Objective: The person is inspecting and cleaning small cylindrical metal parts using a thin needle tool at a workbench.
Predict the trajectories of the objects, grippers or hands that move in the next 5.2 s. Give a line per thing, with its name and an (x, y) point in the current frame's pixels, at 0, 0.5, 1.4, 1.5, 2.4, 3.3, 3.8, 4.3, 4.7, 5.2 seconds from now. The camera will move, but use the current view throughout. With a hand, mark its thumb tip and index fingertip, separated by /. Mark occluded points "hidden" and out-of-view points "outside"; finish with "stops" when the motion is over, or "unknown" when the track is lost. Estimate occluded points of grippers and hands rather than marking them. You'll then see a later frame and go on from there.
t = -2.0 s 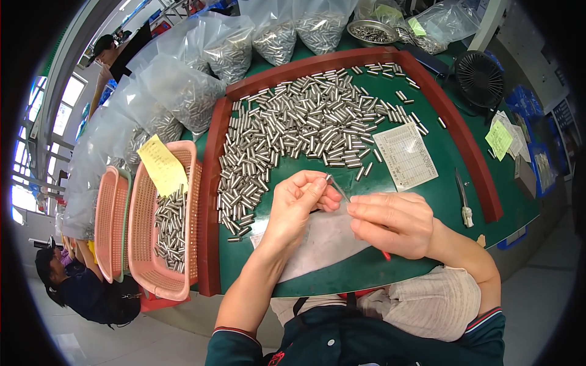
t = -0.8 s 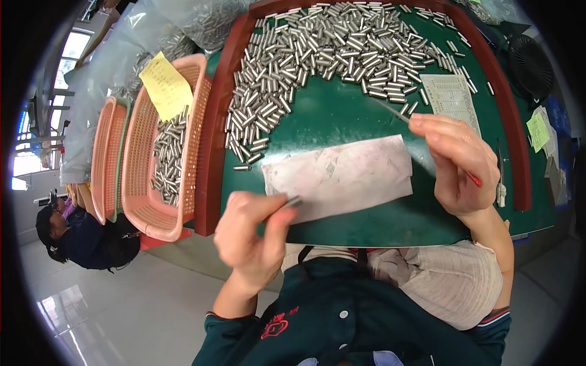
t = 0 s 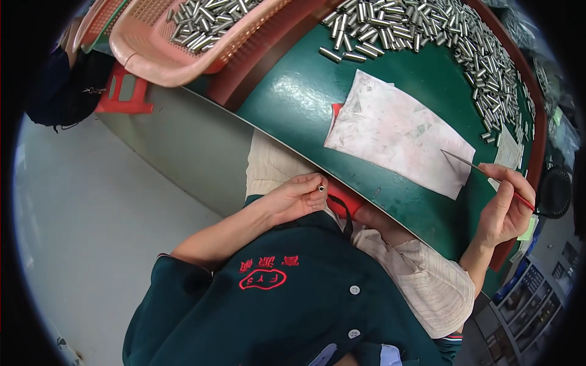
red-handled needle file: (490, 177) (488, 177) (483, 178) (494, 183) (516, 185) (511, 191) (507, 186) (520, 200) (509, 188) (517, 193)
small metal cylinder: (321, 188) (323, 185) (491, 99) (481, 99) (463, 107) (460, 103) (460, 100) (461, 106) (468, 111) hidden
left hand: (317, 177)/(318, 190) (317, 176)/(321, 185) (490, 87)/(489, 93) (480, 85)/(479, 91) (460, 89)/(462, 102) (461, 86)/(457, 99) (460, 81)/(455, 102) (464, 86)/(458, 102) (465, 113)/(468, 102) outside

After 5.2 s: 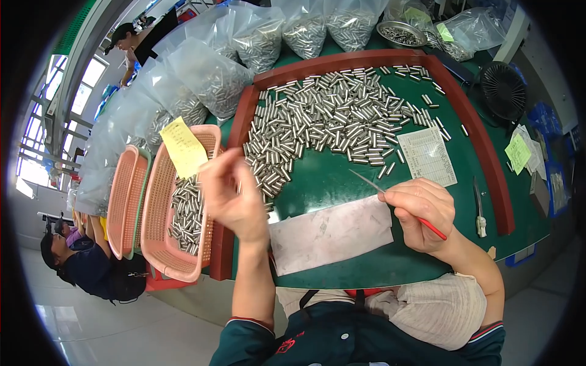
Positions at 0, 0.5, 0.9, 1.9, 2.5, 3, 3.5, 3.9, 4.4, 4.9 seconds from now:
red-handled needle file: (398, 201) (398, 198) (396, 198) (398, 200) (385, 204) (379, 216) (380, 214) (377, 215) (376, 214) (372, 222)
small metal cylinder: hidden hidden hidden (321, 169) (336, 178) (347, 183) (332, 177) (335, 179) (346, 184) (335, 173)
left hand: (244, 166)/(237, 156) (261, 157)/(260, 154) (276, 172)/(275, 168) (316, 169)/(320, 158) (333, 179)/(332, 170) (340, 186)/(339, 179) (327, 179)/(324, 176) (330, 181)/(327, 178) (345, 188)/(341, 186) (332, 178)/(330, 173)
right hand: (385, 207)/(388, 198) (386, 204)/(387, 193) (384, 205)/(385, 195) (384, 205)/(386, 198) (376, 210)/(375, 201) (365, 222)/(372, 210) (366, 223)/(372, 212) (363, 225)/(367, 213) (364, 220)/(369, 209) (367, 229)/(365, 219)

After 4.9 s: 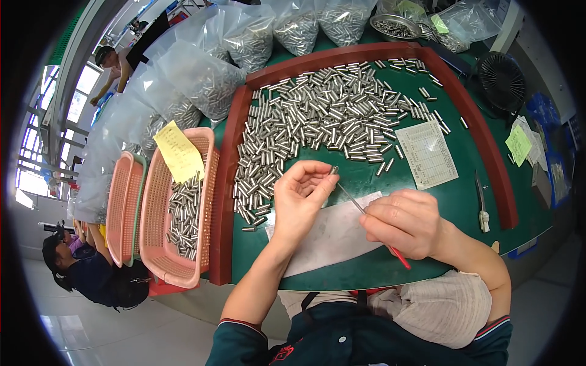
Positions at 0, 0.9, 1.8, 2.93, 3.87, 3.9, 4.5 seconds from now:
red-handled needle file: (372, 221) (380, 214) (386, 214) (383, 211) (410, 175) (408, 174) (397, 181)
small metal cylinder: (332, 172) (337, 178) (345, 180) (339, 180) (340, 180) (340, 181) (344, 185)
left hand: (330, 177)/(326, 172) (329, 177)/(335, 177) (337, 186)/(344, 179) (339, 187)/(336, 177) (334, 187)/(336, 178) (335, 187)/(337, 178) (339, 190)/(340, 183)
right hand: (366, 229)/(365, 220) (366, 225)/(370, 211) (368, 222)/(377, 209) (367, 221)/(374, 204) (402, 173)/(395, 170) (402, 172)/(393, 170) (390, 179)/(384, 179)

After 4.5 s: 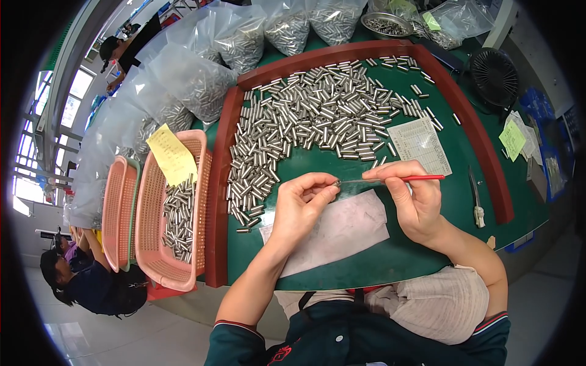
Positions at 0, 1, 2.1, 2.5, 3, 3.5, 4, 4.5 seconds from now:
red-handled needle file: (390, 179) (405, 163) (393, 185) (380, 207) (372, 209) (394, 191) (386, 190) (376, 219)
right hand: (383, 177)/(377, 177) (404, 160)/(393, 161) (380, 184)/(380, 181) (366, 206)/(367, 202) (362, 212)/(363, 205) (376, 197)/(379, 192) (371, 193)/(375, 187) (367, 222)/(366, 212)

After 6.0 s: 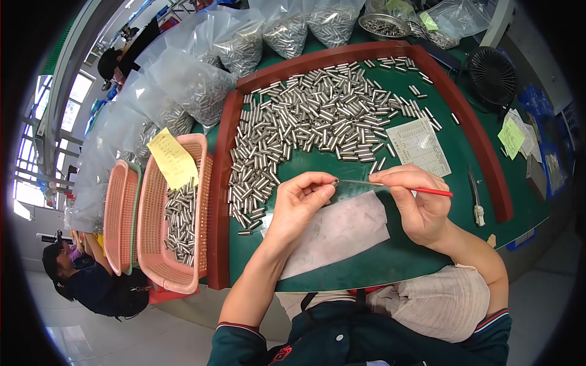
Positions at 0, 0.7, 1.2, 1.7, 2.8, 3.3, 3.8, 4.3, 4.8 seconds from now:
red-handled needle file: (396, 187) (385, 194) (375, 230) (389, 190) (387, 184) (388, 186) (395, 181) (394, 183) (389, 186)
small metal cylinder: (335, 182) (336, 182) (329, 179) (295, 256) (290, 275) (289, 279) (294, 216) (313, 164) (296, 159)
left hand: (330, 188)/(333, 180) (329, 184)/(333, 181) (326, 186)/(326, 179) (293, 263)/(291, 256) (288, 281)/(284, 275) (287, 283)/(284, 274) (286, 218)/(289, 209) (304, 168)/(300, 170) (277, 163)/(279, 159)
right hand: (382, 186)/(383, 180) (374, 196)/(373, 189) (371, 231)/(369, 230) (387, 189)/(380, 181) (391, 187)/(379, 178) (390, 188)/(379, 179) (385, 182)/(378, 177) (381, 183)/(380, 179) (376, 187)/(375, 182)

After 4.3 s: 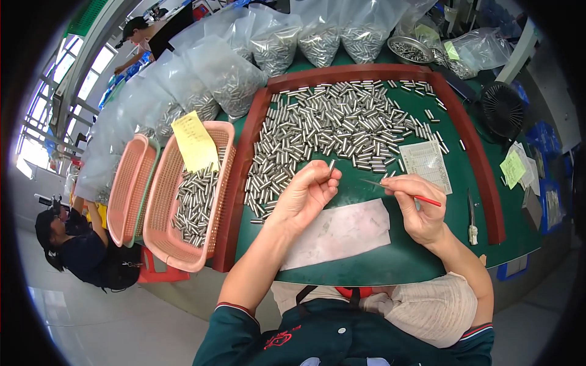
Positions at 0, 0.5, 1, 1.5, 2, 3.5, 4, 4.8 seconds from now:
red-handled needle file: (401, 191) (397, 193) (397, 194) (399, 195) (405, 192) (390, 201) (389, 201) (395, 208)
small metal cylinder: (331, 167) (317, 159) hidden hidden hidden hidden hidden hidden
left hand: (323, 168)/(319, 170) (299, 160)/(301, 157) (293, 142)/(298, 151) (347, 147)/(343, 139) (336, 164)/(335, 161) (341, 178)/(342, 174) (341, 179)/(338, 173) (335, 172)/(334, 169)
right hand: (390, 191)/(390, 186) (385, 194)/(385, 189) (383, 194)/(385, 189) (391, 194)/(386, 189) (396, 193)/(393, 188) (378, 204)/(380, 198) (378, 204)/(381, 199) (382, 211)/(385, 203)

